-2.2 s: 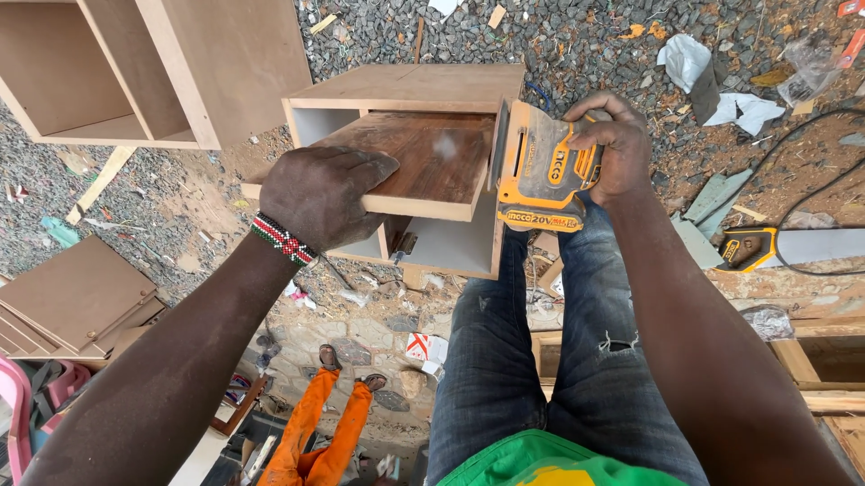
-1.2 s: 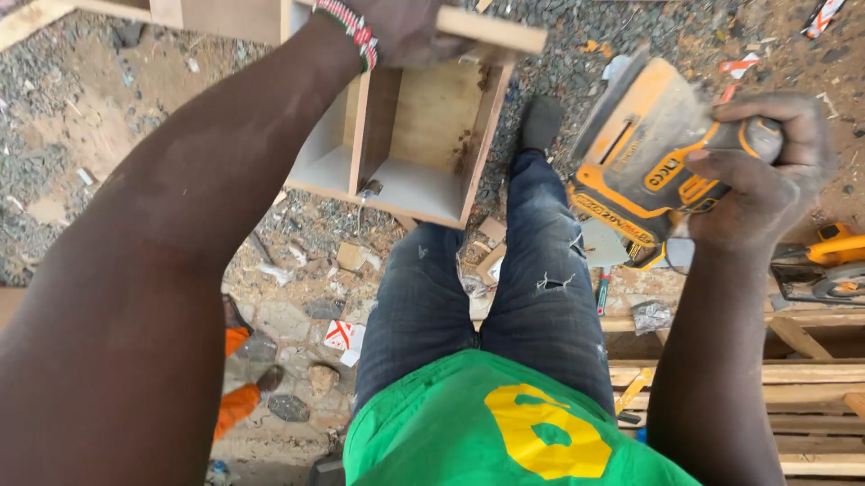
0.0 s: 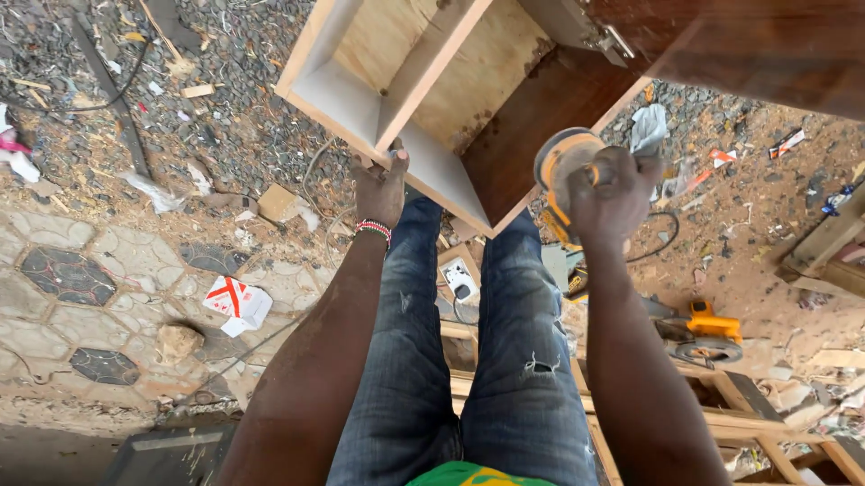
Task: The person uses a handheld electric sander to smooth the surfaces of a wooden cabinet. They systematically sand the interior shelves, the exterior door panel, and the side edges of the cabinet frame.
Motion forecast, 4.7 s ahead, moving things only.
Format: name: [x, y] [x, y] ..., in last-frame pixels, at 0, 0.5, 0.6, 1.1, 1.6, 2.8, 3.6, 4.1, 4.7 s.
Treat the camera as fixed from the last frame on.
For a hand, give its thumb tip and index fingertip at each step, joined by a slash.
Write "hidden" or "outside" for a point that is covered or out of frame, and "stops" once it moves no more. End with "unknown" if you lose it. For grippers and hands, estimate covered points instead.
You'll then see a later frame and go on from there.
yellow cordless orbital sander: [574, 182] [602, 158] [588, 175] [505, 249] [491, 252] [518, 240] [531, 225] [488, 209] [437, 202]
small wooden cabinet with glossy brown door: [466, 81] [474, 97] [467, 100] [461, 102] [462, 101] [468, 104] [465, 104] [465, 102] [441, 86]
left hand: [389, 147]/[354, 156] [351, 121]/[373, 131] [382, 112]/[369, 136] [403, 102]/[328, 145] [405, 104]/[360, 139] [408, 106]/[337, 144] [407, 105]/[333, 143] [381, 108]/[349, 143] [389, 122]/[343, 130]
right hand: [579, 172]/[593, 158] [614, 152]/[628, 135] [604, 171]/[615, 157] [503, 250]/[511, 243] [488, 262]/[493, 250] [515, 250]/[520, 237] [531, 240]/[537, 228] [481, 228]/[487, 216] [426, 212]/[439, 210]

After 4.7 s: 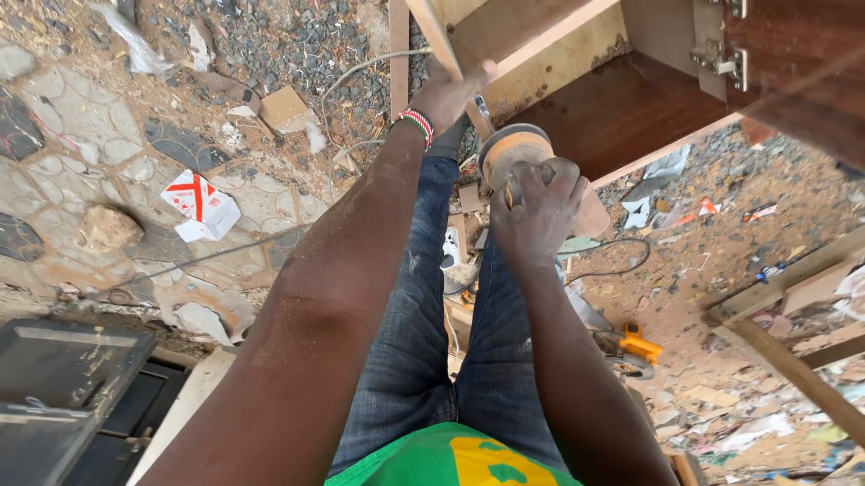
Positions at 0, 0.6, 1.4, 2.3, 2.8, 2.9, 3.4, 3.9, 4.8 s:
yellow cordless orbital sander: [519, 169] [568, 192] [572, 221] [528, 205] [504, 188] [506, 176] [477, 104] [503, 163] [493, 142]
small wooden cabinet with glossy brown door: [568, 47] [571, 32] [581, 48] [582, 18] stops
left hand: [496, 65]/[422, 54] [484, 101]/[452, 76] [470, 96]/[430, 67] [447, 147]/[447, 142] [471, 188]/[508, 206] [473, 177]/[516, 191] [453, 110]/[520, 119] [486, 159]/[541, 171] [479, 145]/[532, 156]
right hand: [504, 175]/[516, 177] [563, 215]/[573, 202] [564, 243]/[575, 230] [520, 228]/[530, 211] [491, 197]/[507, 179] [490, 185]/[506, 171] [460, 118]/[475, 102] [495, 174]/[505, 161] [493, 153]/[499, 146]

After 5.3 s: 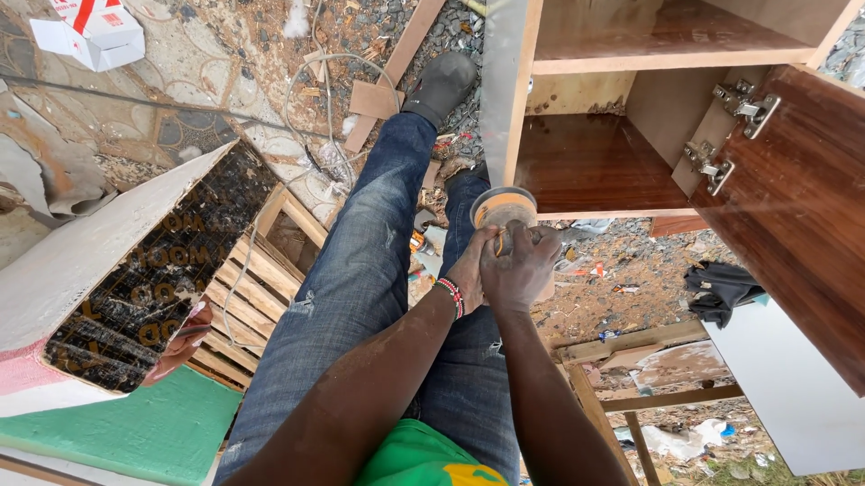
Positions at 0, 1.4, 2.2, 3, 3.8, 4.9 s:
yellow cordless orbital sander: [506, 224] outside [550, 2] [524, 191] [516, 247] [654, 256]
left hand: [501, 219]/[515, 242] outside/[585, 43] outside/[570, 58] [510, 189]/[535, 212] [511, 248]/[519, 259] [661, 254]/[639, 283]
right hand: [495, 234]/[508, 231] outside outside [507, 201]/[524, 194] [508, 259]/[522, 256] [658, 242]/[677, 249]

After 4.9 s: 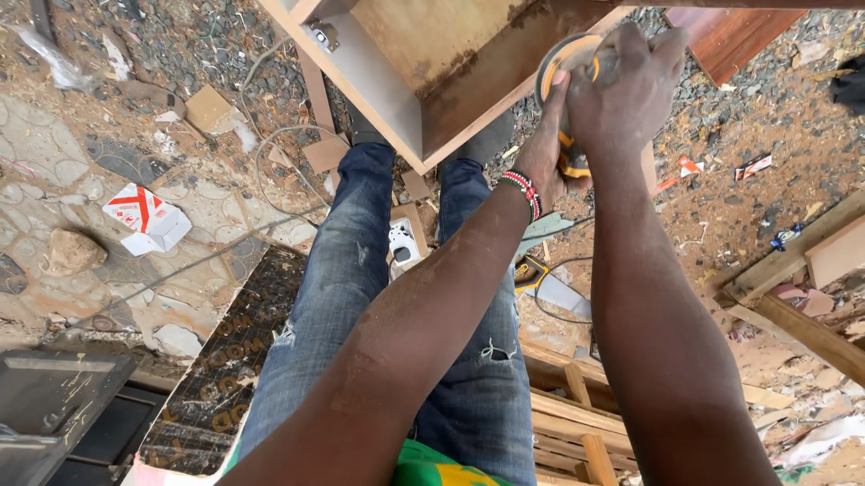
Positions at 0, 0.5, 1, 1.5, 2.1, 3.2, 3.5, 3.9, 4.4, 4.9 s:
yellow cordless orbital sander: [578, 84] [470, 155] [536, 72] [425, 140] [556, 62] [609, 53] [621, 49] [644, 35] [685, 7] [666, 29]
left hand: [558, 73]/[589, 127] [444, 146]/[481, 166] [512, 68]/[553, 117] [393, 138]/[437, 150] [546, 41]/[551, 108] [608, 52]/[598, 95] [609, 54]/[620, 109] [645, 28]/[646, 64] [666, 57]/[681, 72] [619, 86]/[635, 105]
right hand: [586, 67]/[607, 56] [463, 162]/[476, 145] [547, 79]/[557, 66] [413, 152]/[428, 133] [558, 65]/[573, 51] [615, 55]/[641, 42] [631, 44]/[650, 31] [679, 13]/[698, 14] [676, 5]/[696, 26] [653, 40]/[673, 48]

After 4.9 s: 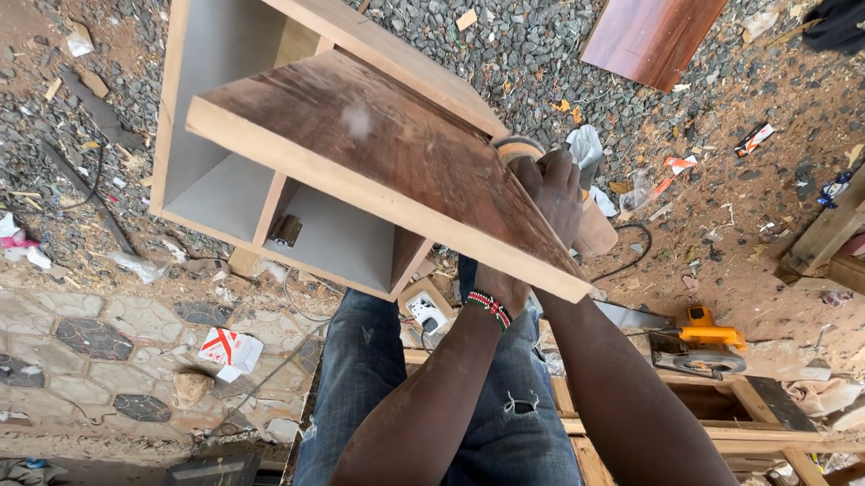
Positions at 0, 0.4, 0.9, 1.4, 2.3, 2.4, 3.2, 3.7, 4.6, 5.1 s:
yellow cordless orbital sander: [524, 158] [524, 151] [527, 155] [513, 256] [491, 88] [488, 82] [405, 38] outside [430, 56] [467, 73]
small wooden cabinet with glossy brown door: [331, 149] [331, 149] [331, 149] [331, 149] [318, 154] stops
left hand: [505, 210]/[534, 209] [479, 221]/[507, 225] [493, 248]/[518, 256] [386, 198]/[360, 179] [333, 290]/[326, 268] [329, 282]/[322, 283] [320, 287]/[338, 269] [316, 284]/[343, 286] [315, 284]/[328, 262] [316, 276]/[313, 254]
right hand: [511, 177]/[527, 183] [510, 155]/[523, 165] [505, 167]/[526, 171] [515, 229]/[529, 238] [485, 104]/[497, 71] [480, 99]/[491, 66] [399, 43]/[400, 8] outside [428, 58]/[430, 32] [462, 76]/[463, 53]

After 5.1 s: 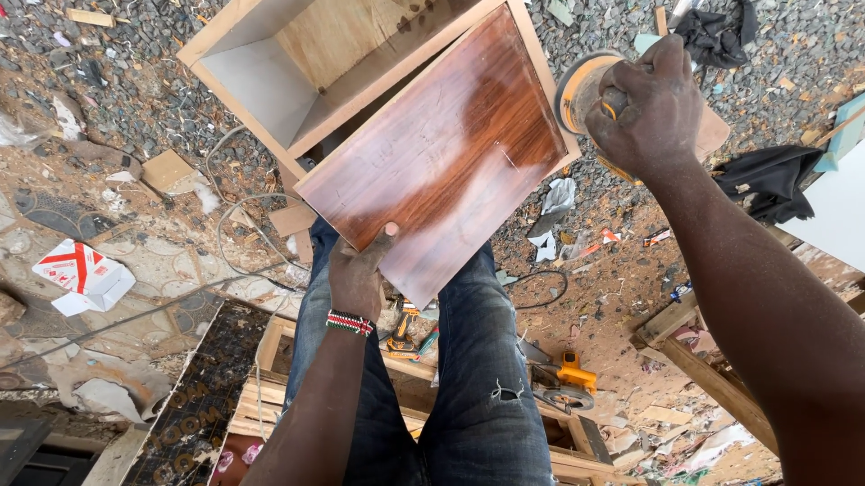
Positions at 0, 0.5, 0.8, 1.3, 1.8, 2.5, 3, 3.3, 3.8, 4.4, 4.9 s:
yellow cordless orbital sander: [603, 105] [610, 130] [618, 122] outside outside [186, 21] [174, 22] outside [523, 174] [450, 301] [460, 298]
small wooden cabinet with glossy brown door: [385, 108] [385, 108] [395, 103] [391, 87] [383, 90] [381, 82] [383, 90] [374, 94] [376, 105] [397, 120] [397, 120]
left hand: [395, 226]/[377, 203] [392, 224]/[376, 205] [390, 223]/[376, 202] [387, 209]/[379, 207] [378, 213]/[381, 219] [372, 213]/[383, 216] [376, 212]/[388, 209] [371, 217]/[377, 207] [388, 257]/[398, 250] [450, 316]/[469, 333] [469, 320]/[443, 323]
right hand: [596, 105]/[610, 88] [611, 138]/[625, 120] [615, 128]/[627, 105] outside outside [183, 29]/[173, 5] [163, 15]/outside outside [541, 153]/[557, 134] [477, 284]/[511, 281] [478, 307]/[518, 302]

